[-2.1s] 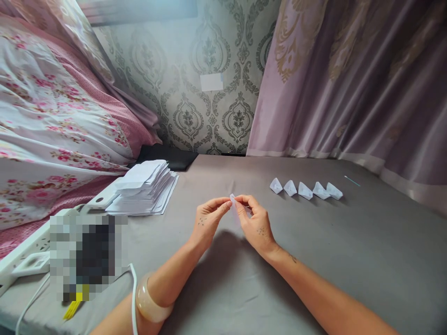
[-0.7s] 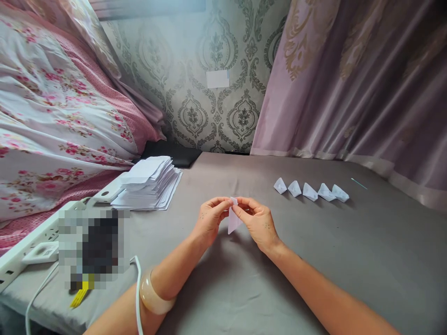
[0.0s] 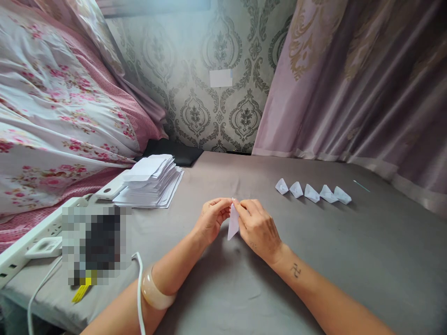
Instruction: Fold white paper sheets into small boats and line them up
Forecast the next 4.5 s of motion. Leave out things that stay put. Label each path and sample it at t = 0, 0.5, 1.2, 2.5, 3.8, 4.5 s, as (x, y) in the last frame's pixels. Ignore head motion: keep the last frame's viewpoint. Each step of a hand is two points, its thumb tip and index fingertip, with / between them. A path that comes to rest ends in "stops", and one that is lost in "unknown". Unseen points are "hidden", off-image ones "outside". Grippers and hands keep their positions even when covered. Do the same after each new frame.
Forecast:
white folded paper boat: (233, 220) (234, 221) (236, 220) (236, 204) (235, 210) (238, 212)
left hand: (234, 201)/(235, 203) (237, 201)/(236, 206) (237, 201)/(238, 205) (235, 210)/(236, 209) (235, 201)/(237, 199) (238, 205)/(238, 207)
right hand: (242, 213)/(230, 203) (236, 203)/(235, 210) (240, 205)/(238, 208) (234, 210)/(242, 203) (250, 213)/(236, 198) (242, 206)/(238, 209)

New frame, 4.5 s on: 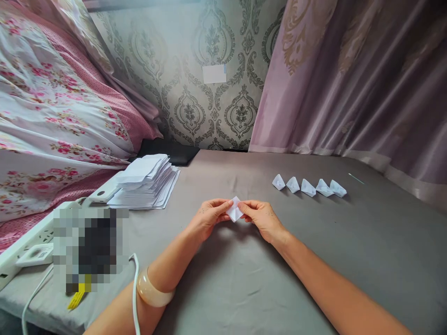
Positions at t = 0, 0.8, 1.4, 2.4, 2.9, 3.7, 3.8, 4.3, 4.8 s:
left hand: (234, 202)/(235, 204) (228, 213)/(229, 207) (229, 217)/(229, 221) (227, 211)/(225, 216) (227, 220)/(234, 221) (229, 214)/(227, 215) (231, 215)/(227, 217) (237, 203)/(233, 199) (234, 207)/(235, 208)
right hand: (238, 203)/(236, 206) (241, 211)/(235, 208) (244, 222)/(237, 221) (243, 211)/(247, 218) (245, 216)/(234, 212) (239, 216)/(238, 222) (240, 216)/(237, 216) (241, 209)/(242, 209) (245, 208)/(244, 202)

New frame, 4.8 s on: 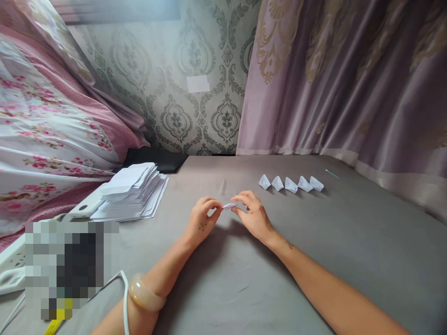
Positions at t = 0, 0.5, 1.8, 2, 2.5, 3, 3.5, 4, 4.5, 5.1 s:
white folded paper boat: (228, 206) (227, 213) (226, 214) (226, 215) (229, 206) (232, 219) (225, 202) (227, 204) (223, 202) (224, 203)
left hand: (222, 208)/(223, 209) (222, 216)/(223, 219) (223, 217)/(220, 217) (225, 216)/(222, 208) (232, 212)/(231, 211) (234, 215)/(230, 226) (225, 204)/(227, 214) (227, 205)/(229, 209) (223, 203)/(223, 204) (224, 205)/(225, 205)
right hand: (233, 208)/(232, 202) (234, 217)/(230, 219) (233, 215)/(235, 218) (233, 214)/(235, 218) (235, 202)/(230, 207) (233, 203)/(228, 210) (228, 206)/(226, 212) (230, 208)/(229, 213) (233, 209)/(225, 200) (230, 208)/(226, 207)

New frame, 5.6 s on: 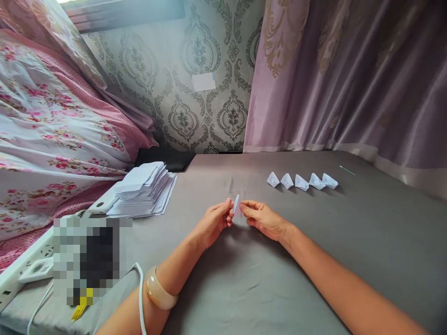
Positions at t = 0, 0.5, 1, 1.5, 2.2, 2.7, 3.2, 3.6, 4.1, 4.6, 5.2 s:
white folded paper boat: (237, 207) (238, 216) (237, 214) (235, 210) (239, 215) (239, 221) stops
left hand: (233, 201)/(240, 207) (234, 209)/(232, 219) (238, 211)/(235, 215) (239, 209)/(236, 205) (239, 213)/(236, 219) (234, 212)/(232, 220) (232, 224)/(235, 222) (235, 222)/(236, 227) (234, 219)/(234, 223) stops
right hand: (240, 207)/(235, 209) (244, 215)/(241, 219) (240, 212)/(239, 215) (236, 208)/(236, 208) (239, 207)/(238, 214) (238, 214)/(238, 223) (245, 218)/(237, 220) (241, 227)/(241, 229) (243, 219)/(241, 226) (244, 217)/(244, 225) (244, 218)/(245, 226)

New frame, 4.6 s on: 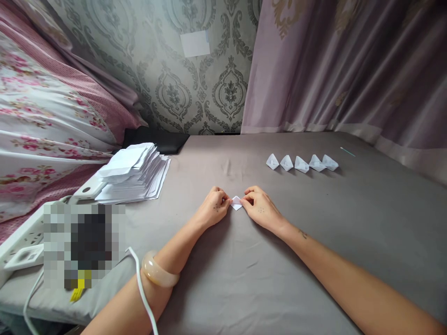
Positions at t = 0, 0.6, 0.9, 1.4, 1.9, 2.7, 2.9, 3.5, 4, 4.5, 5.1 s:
white folded paper boat: (236, 203) (236, 202) (237, 202) (236, 203) (237, 202) (240, 191) (235, 195) (233, 201) (239, 191) (238, 194) (237, 199)
left hand: (231, 200)/(230, 204) (233, 200)/(229, 204) (233, 200)/(230, 200) (233, 202)/(232, 204) (239, 195)/(237, 202) (239, 191)/(237, 192) (235, 191)/(231, 195) (236, 194)/(230, 199) (243, 197)/(238, 195) (234, 195)/(237, 198) (234, 201)/(234, 204)
right hand: (243, 199)/(243, 207) (242, 201)/(244, 208) (241, 200)/(245, 206) (243, 201)/(239, 200) (245, 191)/(243, 202) (245, 189)/(246, 197) (242, 192)/(241, 200) (238, 198)/(236, 195) (243, 193)/(241, 192) (245, 195)/(242, 196) (243, 200)/(239, 203)

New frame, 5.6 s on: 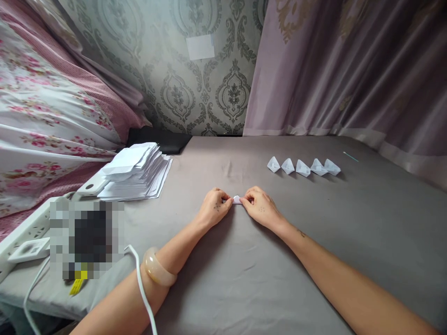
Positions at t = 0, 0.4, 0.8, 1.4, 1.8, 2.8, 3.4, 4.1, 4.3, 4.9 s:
left hand: (232, 200)/(232, 204) (232, 200)/(232, 202) (238, 202)/(233, 205) (242, 196)/(237, 193) (240, 196)/(231, 205) (239, 198)/(238, 200) (234, 203)/(236, 202) (237, 201)/(237, 203) (237, 201)/(237, 204) (228, 202)/(229, 202)
right hand: (242, 199)/(246, 205) (242, 198)/(245, 202) (242, 200)/(243, 203) (245, 195)/(246, 203) (244, 197)/(243, 208) (239, 199)/(237, 199) (241, 200)/(237, 199) (241, 203)/(235, 203) (240, 203)/(235, 205) (247, 203)/(244, 204)

